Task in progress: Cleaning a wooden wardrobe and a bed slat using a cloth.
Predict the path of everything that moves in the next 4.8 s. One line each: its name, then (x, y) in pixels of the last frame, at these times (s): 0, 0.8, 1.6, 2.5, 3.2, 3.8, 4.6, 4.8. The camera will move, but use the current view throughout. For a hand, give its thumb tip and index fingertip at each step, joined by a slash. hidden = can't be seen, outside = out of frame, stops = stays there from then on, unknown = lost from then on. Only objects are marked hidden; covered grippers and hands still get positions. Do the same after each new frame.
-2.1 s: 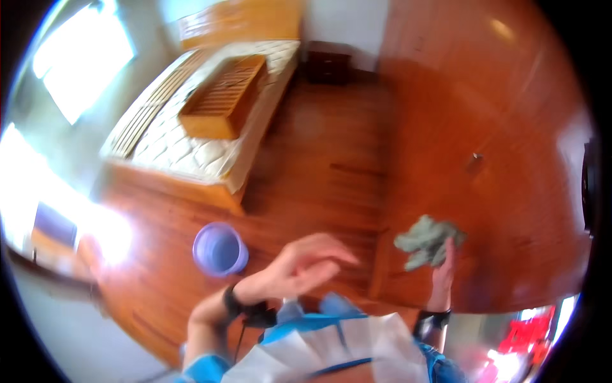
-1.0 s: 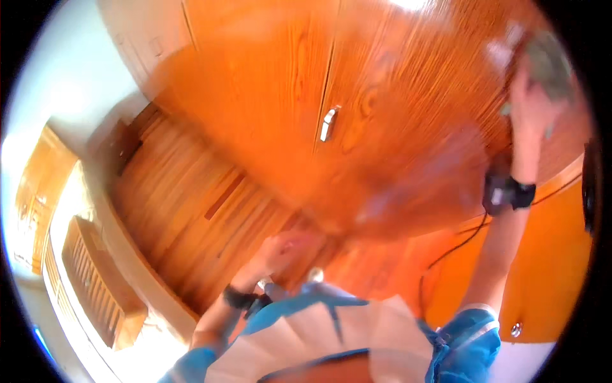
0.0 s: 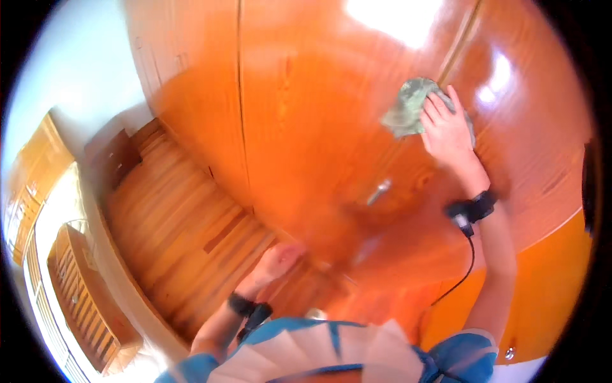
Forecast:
green cleaning cloth: (421, 108) (406, 62) (444, 78) (335, 48) (296, 58) outside outside outside
left hand: (298, 253)/(302, 247) (219, 208)/(222, 205) (197, 50)/(200, 53) (204, 47)/(210, 46) (203, 48)/(207, 48) (201, 52)/(204, 51) (207, 51)/(210, 54) (206, 53)/(209, 56)
right hand: (437, 130)/(429, 108) (401, 77)/(409, 53) (428, 79)/(438, 63) (327, 59)/(330, 42) (307, 41)/(329, 32) outside outside (269, 4)/outside

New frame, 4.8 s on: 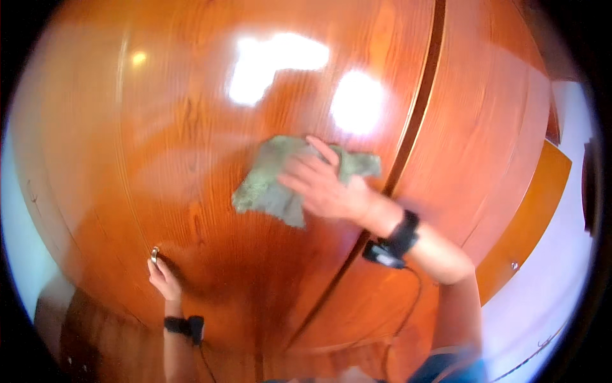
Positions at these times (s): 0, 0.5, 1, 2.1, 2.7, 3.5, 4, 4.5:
green cleaning cloth: (287, 178) outside (214, 153) outside outside outside (236, 166) (341, 224)
left hand: (157, 256)/(160, 257) (162, 258)/(164, 258) (166, 252)/(169, 256) (166, 256)/(168, 259) (170, 257)/(170, 259) (163, 258)/(165, 262) (157, 257)/(156, 249) (157, 253)/(152, 244)
right hand: (305, 199)/(276, 170) (345, 2)/outside (230, 163)/(204, 142) outside outside (305, 3)/outside (244, 181)/(221, 156) (467, 102)/(472, 88)

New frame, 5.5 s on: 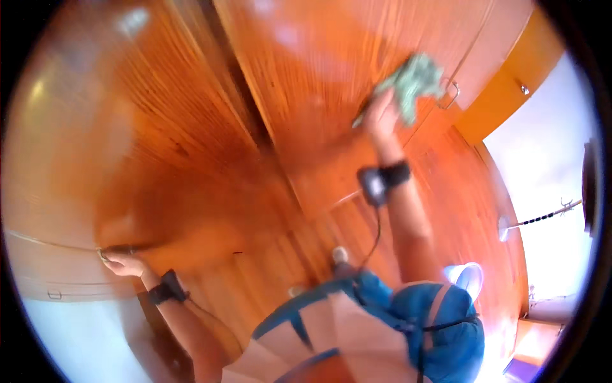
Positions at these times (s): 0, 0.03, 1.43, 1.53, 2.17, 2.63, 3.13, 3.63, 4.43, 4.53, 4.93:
green cleaning cloth: (413, 84) (405, 103) (374, 62) (328, 130) (203, 99) (201, 179) (218, 213) (194, 84) (191, 129) (216, 181) (186, 64)
left hand: (106, 246)/(101, 241) (106, 245)/(101, 239) (108, 250)/(103, 244) (108, 246)/(102, 239) (108, 244)/(103, 238) (111, 239)/(106, 232) (110, 237)/(112, 234) (111, 239)/(106, 234) (111, 239)/(107, 233) (110, 240)/(113, 237) (113, 238)/(108, 233)
right hand: (382, 86)/(390, 73) (375, 107)/(383, 93) (337, 79)/(347, 73) (330, 117)/(321, 114) (196, 125)/(170, 106) (213, 179)/(190, 181) (219, 214)/(204, 218) (180, 111)/(167, 73) (192, 154)/(179, 134) (221, 194)/(209, 187) (191, 88)/(174, 49)

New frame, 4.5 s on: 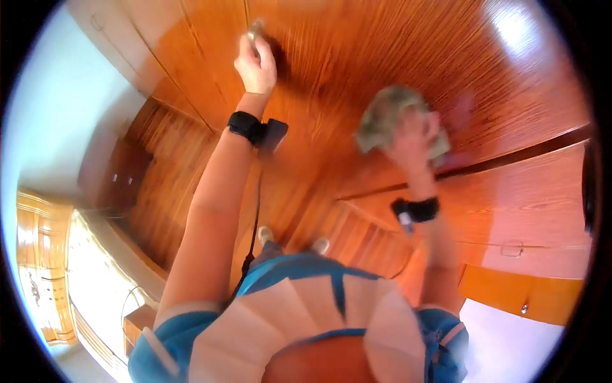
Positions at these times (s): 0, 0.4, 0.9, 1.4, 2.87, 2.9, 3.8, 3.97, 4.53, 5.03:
green cleaning cloth: (400, 123) (525, 104) (411, 160) (506, 116) hidden hidden hidden hidden hidden outside
left hand: (261, 33)/(261, 35) (261, 36)/(259, 27) (259, 33)/(260, 25) (252, 35)/(248, 27) (266, 38)/(267, 41) (266, 38)/(267, 39) (269, 41)/(268, 46) (265, 42)/(265, 46) (272, 41)/(272, 46) (263, 38)/(263, 45)
right hand: (389, 132)/(392, 119) (508, 105)/(532, 94) (403, 166)/(407, 159) (479, 106)/(498, 92) unknown

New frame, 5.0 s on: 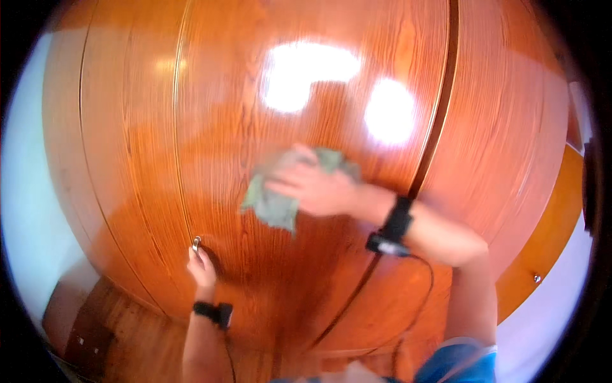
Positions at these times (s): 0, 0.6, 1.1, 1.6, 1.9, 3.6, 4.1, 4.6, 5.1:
green cleaning cloth: (292, 187) (359, 90) (494, 87) (420, 243) (420, 233) (443, 251) (399, 270) (434, 202) (362, 295)
left hand: (200, 246)/(201, 250) (198, 248)/(197, 242) (196, 248)/(196, 245) (193, 247)/(189, 239) (189, 247)/(184, 237) (187, 245)/(183, 234) (191, 242)/(186, 233) (192, 244)/(188, 236) (195, 244)/(191, 236)
right hand: (298, 194)/(275, 175) (342, 108)/(341, 83) (462, 64)/(465, 41) (437, 225)/(422, 222) (412, 232)/(416, 219) (437, 247)/(450, 236) (386, 266)/(393, 255) (408, 207)/(416, 191) (350, 297)/(362, 280)

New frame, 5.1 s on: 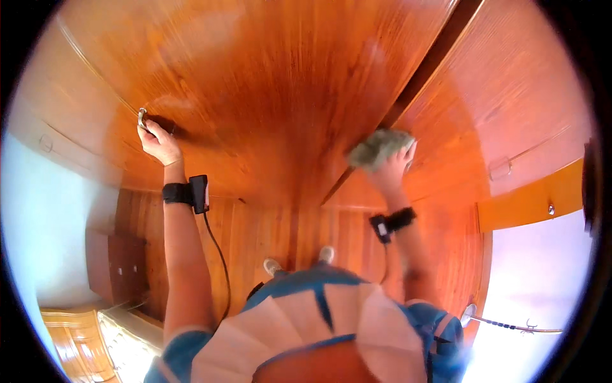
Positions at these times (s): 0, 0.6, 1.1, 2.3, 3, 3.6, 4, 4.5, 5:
green cleaning cloth: (381, 150) (393, 120) (384, 129) (378, 137) (377, 152) (358, 172) (307, 201) (185, 226) (128, 223)
left hand: (150, 114)/(146, 106) (147, 114)/(146, 106) (148, 114)/(145, 106) (149, 113)/(144, 104) (149, 113)/(144, 105) (156, 116)/(154, 107) (218, 184)/(214, 163) (173, 230)/(183, 222) (113, 210)/(116, 204)
right hand: (365, 152)/(382, 130) (379, 127)/(386, 116) (375, 141)/(379, 128) (359, 147)/(358, 131) (370, 157)/(373, 144) (360, 181)/(363, 166) (315, 209)/(310, 197) (189, 208)/(186, 208) (172, 130)/(167, 117)

